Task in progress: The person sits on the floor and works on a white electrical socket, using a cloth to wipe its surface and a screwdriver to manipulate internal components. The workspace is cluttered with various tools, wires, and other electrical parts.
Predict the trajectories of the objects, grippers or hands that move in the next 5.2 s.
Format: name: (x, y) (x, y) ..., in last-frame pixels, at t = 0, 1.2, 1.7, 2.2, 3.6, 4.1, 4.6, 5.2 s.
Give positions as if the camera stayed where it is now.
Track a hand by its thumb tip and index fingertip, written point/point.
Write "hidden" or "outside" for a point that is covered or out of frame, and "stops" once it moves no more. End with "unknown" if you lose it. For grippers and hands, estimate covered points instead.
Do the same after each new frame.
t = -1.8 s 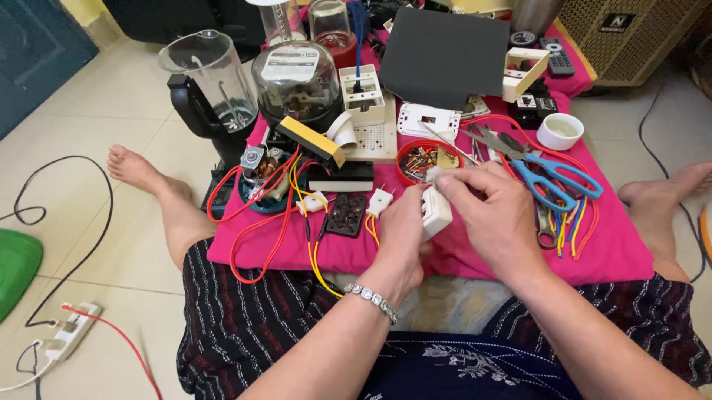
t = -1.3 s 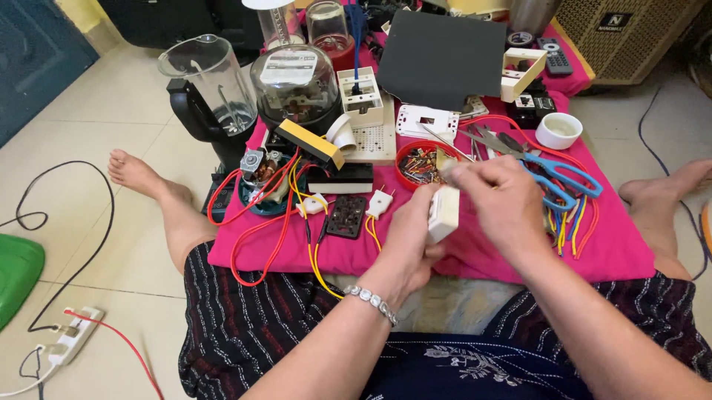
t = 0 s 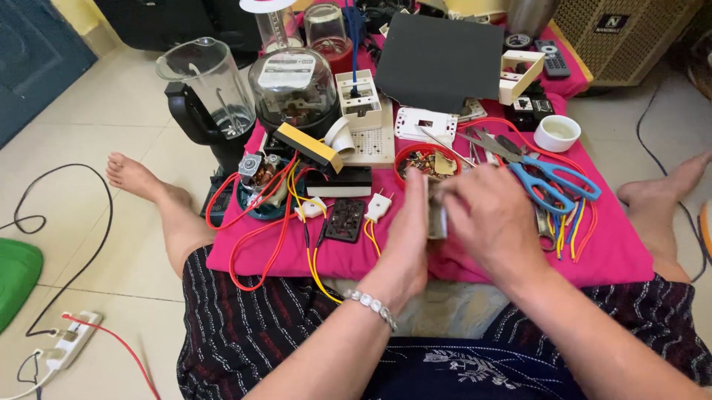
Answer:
white electrical socket box: (435, 209) (427, 209) (426, 205) (419, 194) (414, 191) (408, 190) (424, 189) (428, 188)
small grey wiping cloth: (435, 192) (429, 196) (430, 195) (422, 218) (414, 213) hidden hidden hidden
left hand: (415, 159)/(430, 180) (406, 163)/(419, 193) (405, 159)/(417, 188) (400, 162)/(417, 174) (383, 162)/(413, 178) (380, 162)/(408, 167) (405, 166)/(419, 162) (411, 173)/(431, 165)
right hand: (446, 196)/(439, 191) (437, 200)/(434, 195) (439, 198)/(435, 194) (424, 223)/(424, 222) (415, 222)/(411, 228) (423, 205)/(424, 204) (438, 201)/(431, 207) (429, 205)/(429, 209)

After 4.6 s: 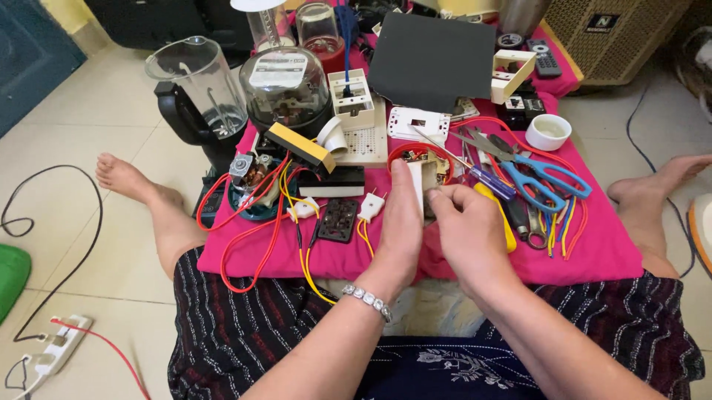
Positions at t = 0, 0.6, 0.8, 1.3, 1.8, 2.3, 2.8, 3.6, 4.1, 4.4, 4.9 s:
white electrical socket box: (418, 187) (423, 186) (428, 187) (433, 197) (417, 198) (428, 198) (434, 198) (434, 211) (424, 202) (417, 197) (413, 180)
left hand: (399, 163)/(414, 159) (405, 171)/(426, 163) (409, 173)/(430, 167) (418, 187)/(431, 179) (375, 172)/(421, 177) (409, 166)/(433, 182) (399, 164)/(438, 176) (419, 175)/(453, 193) (398, 174)/(446, 181) (391, 159)/(434, 159) (381, 153)/(424, 154)
right hand: (433, 199)/(426, 204) (424, 203)/(424, 206) (424, 204)/(428, 207) (428, 220)/(428, 226) (436, 184)/(437, 182) (435, 185)/(434, 180) (448, 181)/(446, 176) (435, 196)/(432, 195) (425, 180)/(426, 173) (416, 189)/(413, 179) (406, 209)/(404, 201)

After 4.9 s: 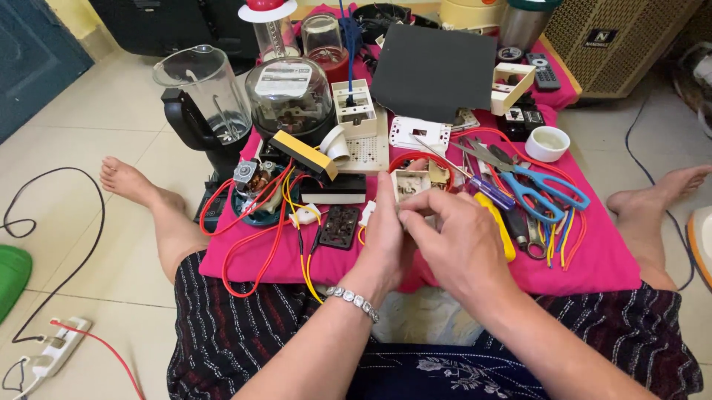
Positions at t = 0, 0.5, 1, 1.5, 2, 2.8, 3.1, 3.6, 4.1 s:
white electrical socket box: (411, 191) (409, 192) (419, 203) (419, 221) (429, 218) (406, 206) (409, 215) (416, 217) (427, 222)
left hand: (379, 165)/(421, 166) (378, 166)/(417, 168) (398, 172)/(440, 181) (406, 178)/(438, 208) (399, 178)/(439, 195) (375, 183)/(416, 177) (389, 176)/(424, 174) (400, 177)/(427, 179) (417, 192)/(444, 186)
right hand: (404, 220)/(402, 211) (402, 212)/(402, 204) (406, 226)/(399, 221) (408, 231)/(402, 228) (426, 196)/(425, 191) (404, 229)/(403, 230) (412, 208)/(407, 206) (419, 202)/(418, 201) (432, 211)/(433, 210)

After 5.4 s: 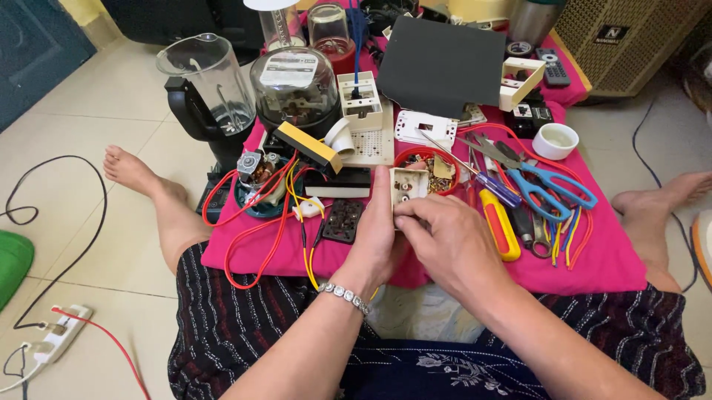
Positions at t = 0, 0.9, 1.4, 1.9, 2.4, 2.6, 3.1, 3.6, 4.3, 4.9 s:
white electrical socket box: (408, 192) (414, 192) (415, 192) (409, 187) (416, 183) (413, 191) (425, 206) (423, 199) (422, 196) (434, 203)
small grey wiping cloth: hidden hidden hidden hidden hidden hidden (425, 206) (425, 181) (423, 176) hidden
left hand: (383, 163)/(423, 166) (402, 169)/(427, 169) (396, 164)/(426, 159) (379, 164)/(407, 168) (394, 159)/(426, 165) (394, 170)/(431, 170) (408, 164)/(443, 187) (393, 159)/(427, 171) (391, 154)/(416, 171) (426, 151)/(440, 172)
right hand: (401, 222)/(394, 217) (410, 228)/(412, 220) (414, 221)/(409, 219) (410, 205)/(407, 202) (415, 193)/(423, 192) (420, 195)/(425, 196) (428, 198)/(424, 199) (426, 185)/(423, 182) (439, 178)/(436, 177) (430, 182)/(431, 171)

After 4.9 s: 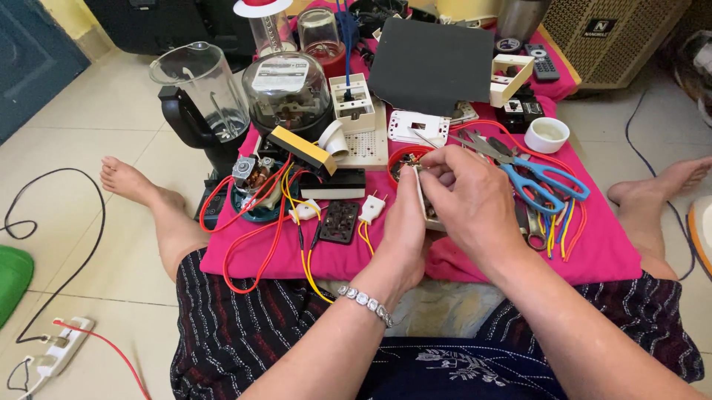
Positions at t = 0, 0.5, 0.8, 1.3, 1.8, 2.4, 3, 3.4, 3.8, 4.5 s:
white electrical socket box: (426, 200) (431, 197) (433, 196) (434, 202) (432, 205) (425, 218) (440, 233) (434, 231) (432, 227) (425, 226)
small grey wiping cloth: hidden hidden hidden hidden (433, 173) (454, 205) hidden hidden hidden hidden
left hand: (416, 149)/(431, 170) (415, 165)/(434, 167) (412, 164)/(428, 163) (412, 164)/(426, 167) (416, 155)/(426, 174) (416, 187)/(417, 196) (450, 276)/(439, 203) (440, 272)/(436, 207) (442, 268)/(432, 205) (435, 264)/(428, 204)
right hand: (421, 180)/(422, 169) (438, 180)/(450, 165) (446, 176)/(451, 161) (441, 182)/(444, 172) (432, 184)/(429, 165) (462, 197)/(469, 187) (443, 236)/(445, 225) (447, 251)/(444, 249) (440, 233)/(439, 231) (440, 237)/(437, 238)

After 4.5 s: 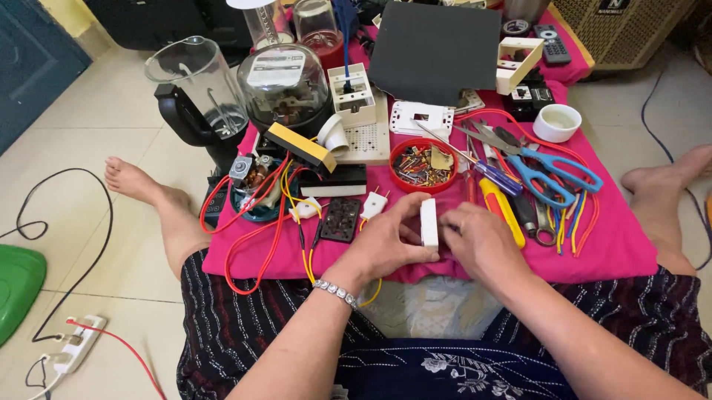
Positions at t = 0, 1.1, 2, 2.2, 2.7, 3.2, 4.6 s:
white electrical socket box: (428, 223) (422, 221) (424, 216) (417, 212) (432, 222) (420, 224) (416, 219)
left hand: (439, 263)/(431, 200) (434, 260)/(425, 199) (431, 248)/(413, 188) (428, 246)/(410, 186) (428, 254)/(421, 200) (429, 256)/(417, 211) (426, 247)/(410, 210)
right hand: (445, 234)/(441, 235) (433, 235)/(433, 236) (458, 211)/(452, 206) (452, 216)/(448, 209) (439, 247)/(440, 241) (438, 236)/(430, 230) (450, 221)/(445, 213)

